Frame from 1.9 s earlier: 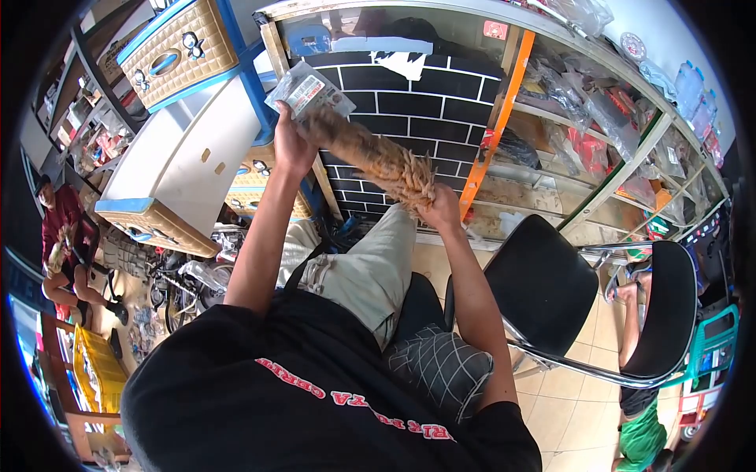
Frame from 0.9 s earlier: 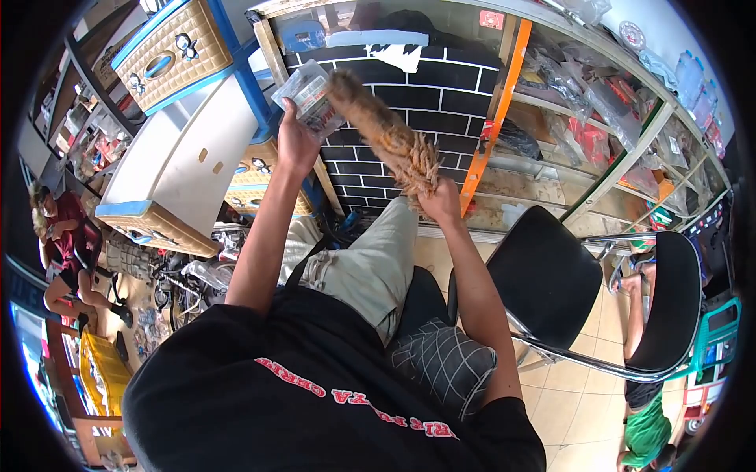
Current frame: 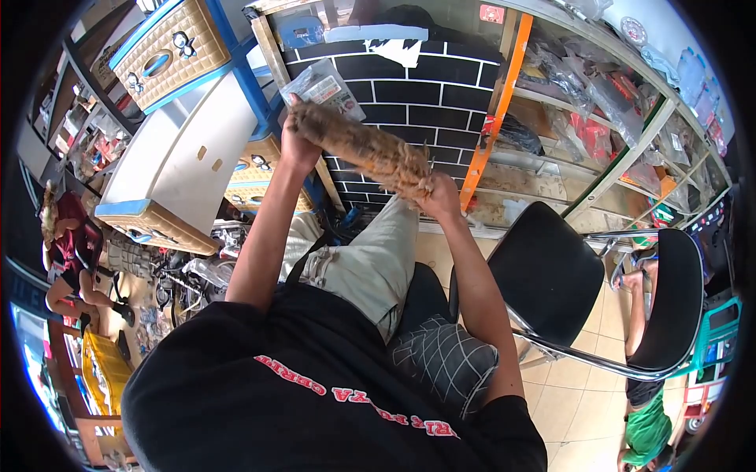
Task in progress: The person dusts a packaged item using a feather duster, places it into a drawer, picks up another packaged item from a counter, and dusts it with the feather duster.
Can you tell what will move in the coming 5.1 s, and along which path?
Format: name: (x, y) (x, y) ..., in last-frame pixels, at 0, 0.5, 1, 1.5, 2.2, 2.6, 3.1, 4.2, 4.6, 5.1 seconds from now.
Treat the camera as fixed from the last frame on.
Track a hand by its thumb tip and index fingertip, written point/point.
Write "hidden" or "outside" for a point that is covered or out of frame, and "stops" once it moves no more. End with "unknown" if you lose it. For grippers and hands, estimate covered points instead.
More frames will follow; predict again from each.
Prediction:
brown feather duster: (369, 151) (378, 142) (381, 138) (380, 137) (381, 137) (366, 155) (367, 153) (377, 149) (374, 149) (387, 145)
clear plastic parts packet with label: (323, 97) (333, 95) (341, 108) (341, 117) (311, 101) (308, 97) (302, 96) (306, 96) (300, 97) (307, 98)
left hand: (292, 96)/(322, 89) (312, 98)/(338, 93) (332, 110)/(342, 97) (337, 118)/(348, 117) (287, 96)/(317, 88) (274, 95)/(307, 85) (269, 99)/(296, 86) (275, 97)/(303, 84) (269, 97)/(298, 85) (285, 96)/(316, 88)

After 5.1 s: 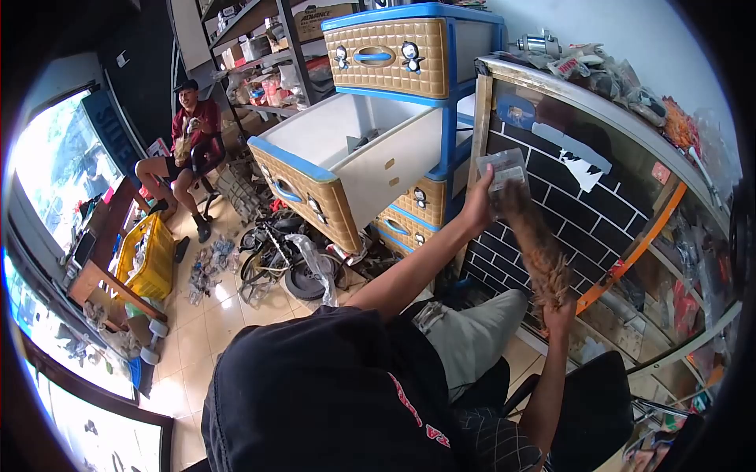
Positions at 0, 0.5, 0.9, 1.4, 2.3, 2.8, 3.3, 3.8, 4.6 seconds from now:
clear plastic parts packet with label: (504, 177) (510, 182) (513, 185) (519, 182) (517, 179) (518, 199) (515, 216) (511, 180) (503, 173)
left hand: (489, 165)/(513, 171) (496, 166)/(519, 175) (497, 170)/(520, 178) (497, 168)/(522, 177) (499, 169)/(522, 175) (517, 209)/(525, 181) (514, 221)/(527, 198) (507, 180)/(516, 171) (486, 163)/(505, 166)

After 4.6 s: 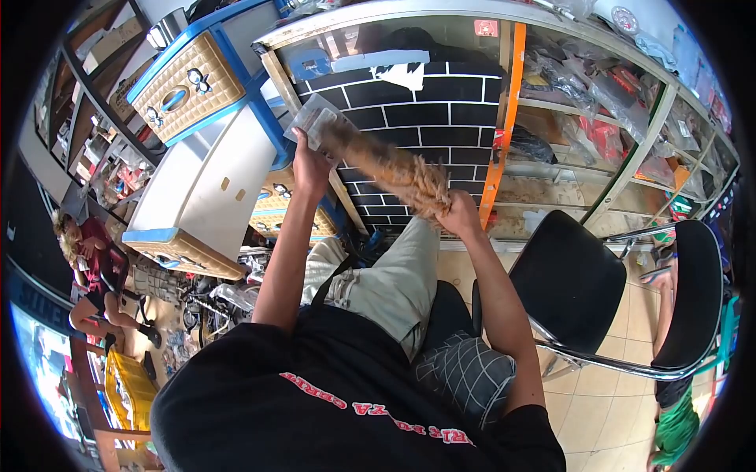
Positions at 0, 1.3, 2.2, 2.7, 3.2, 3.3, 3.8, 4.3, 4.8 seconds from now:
clear plastic parts packet with label: (318, 126) (298, 152) (333, 133) (306, 121) (308, 123) (306, 125) (316, 122) (312, 123) (314, 117)
left hand: (294, 129)/(319, 118) (303, 142)/(316, 138) (329, 138)/(350, 130) (323, 132)/(325, 121) (301, 125)/(327, 117) (299, 125)/(328, 118) (308, 127)/(336, 123) (318, 157)/(313, 135) (318, 134)/(332, 125)
right hand: (430, 204)/(441, 200) (440, 199)/(451, 191) (438, 194)/(453, 186) (432, 200)/(439, 187) (435, 200)/(444, 192) (434, 200)/(443, 191) (436, 203)/(441, 192) (419, 207)/(431, 198) (424, 206)/(430, 199)

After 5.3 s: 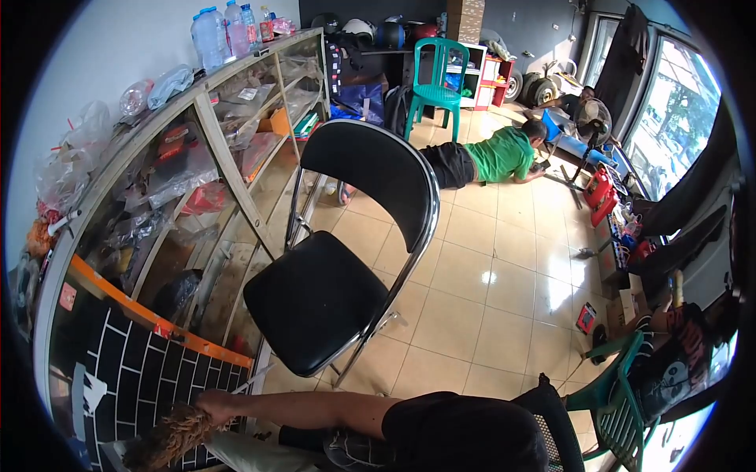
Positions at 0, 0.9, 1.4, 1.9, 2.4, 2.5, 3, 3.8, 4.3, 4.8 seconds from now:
brown feather duster: (172, 437) (171, 432) (169, 423) (163, 425) (165, 436) (153, 420) (175, 451) (174, 450) (166, 445) (156, 433)
clear plastic parts packet with label: (116, 454) (122, 447) (126, 470) outside hidden hidden outside outside outside outside
left hand: outside/(126, 453) (130, 466)/(125, 442) (128, 468)/(124, 456) outside/(118, 467) unknown

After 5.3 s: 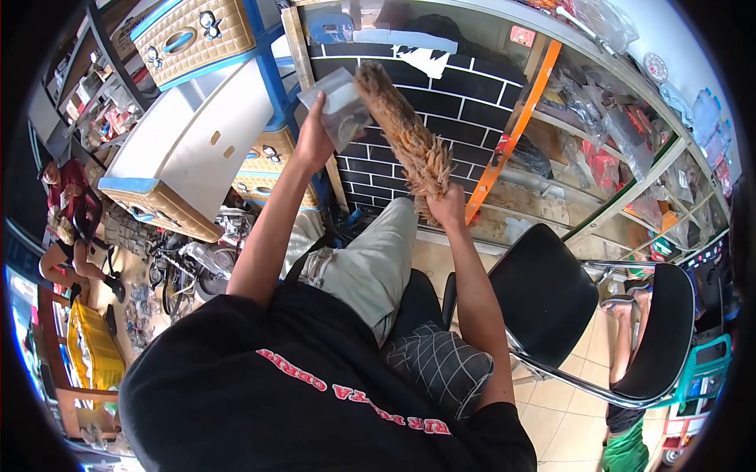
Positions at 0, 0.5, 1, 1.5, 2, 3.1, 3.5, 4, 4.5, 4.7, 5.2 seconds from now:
brown feather duster: (405, 133) (390, 139) (388, 143) (385, 150) (379, 158) (382, 164) (403, 144) (392, 151) (390, 155) (382, 160) (394, 150)
clear plastic parts packet with label: (338, 106) (315, 102) (315, 101) (315, 99) (314, 98) (318, 97) (319, 96) (319, 94) (320, 93) (325, 94) (363, 82)
left hand: (321, 93)/(347, 93) (294, 92)/(329, 87) (291, 94)/(327, 86) (285, 92)/(323, 77) (284, 94)/(321, 78) (304, 90)/(333, 89) (308, 90)/(336, 87) (312, 92)/(337, 91) (313, 91)/(342, 93) (309, 89)/(344, 90) (313, 91)/(344, 87)

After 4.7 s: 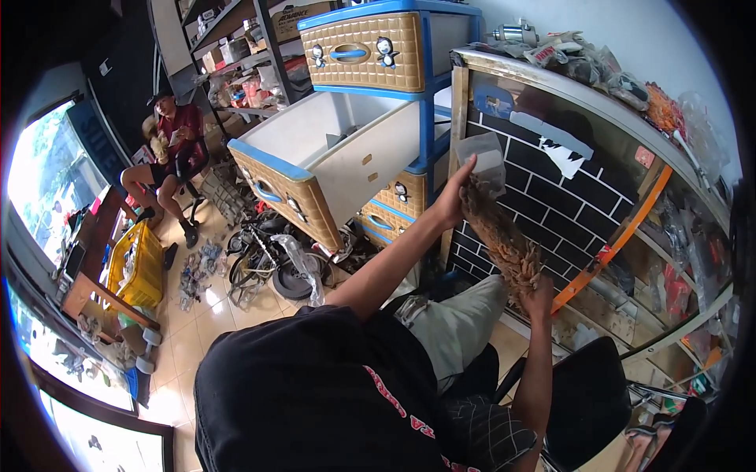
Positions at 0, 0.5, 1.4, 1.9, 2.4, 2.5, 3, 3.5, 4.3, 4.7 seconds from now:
brown feather duster: (502, 237) (514, 231) (518, 234) (516, 232) (506, 236) (514, 232) (506, 238) (510, 235) (523, 231) (512, 232)
clear plastic parts packet with label: (482, 164) (515, 165) (481, 163) (472, 168) (472, 166) (472, 168) (476, 169) (478, 169) (484, 173) (473, 158)
left hand: (472, 156)/(496, 166) (474, 158)/(497, 162) (471, 171)/(483, 175) (469, 162)/(490, 167) (471, 163)/(489, 168) (469, 163)/(488, 168) (475, 165)/(493, 172) (478, 166)/(494, 175) (478, 168)/(497, 174) (467, 158)/(491, 163)

